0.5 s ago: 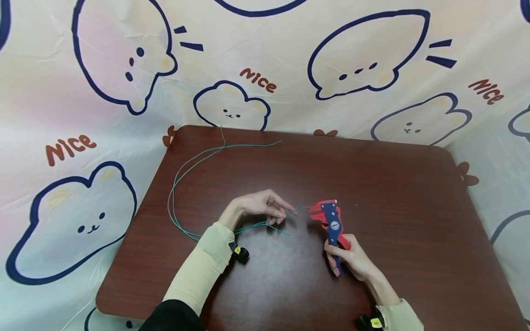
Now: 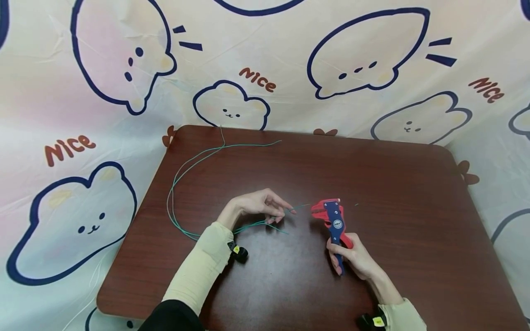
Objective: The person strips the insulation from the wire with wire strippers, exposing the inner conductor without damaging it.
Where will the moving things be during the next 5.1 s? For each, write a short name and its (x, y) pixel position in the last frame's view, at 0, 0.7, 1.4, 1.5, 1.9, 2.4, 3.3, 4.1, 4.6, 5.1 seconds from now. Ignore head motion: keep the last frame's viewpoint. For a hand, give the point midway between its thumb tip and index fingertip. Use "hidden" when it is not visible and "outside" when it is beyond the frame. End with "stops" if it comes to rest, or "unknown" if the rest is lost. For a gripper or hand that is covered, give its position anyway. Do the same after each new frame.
red and blue wire stripper: (335, 226) (349, 227) (355, 226) (355, 226) (354, 227) (353, 227) stops
left hand: (283, 214) (283, 213) (283, 213) (283, 212) (283, 212) (282, 211) (278, 199) (280, 197) (279, 200) (281, 202)
right hand: (323, 250) (335, 250) (340, 248) (340, 248) (341, 248) (338, 248) stops

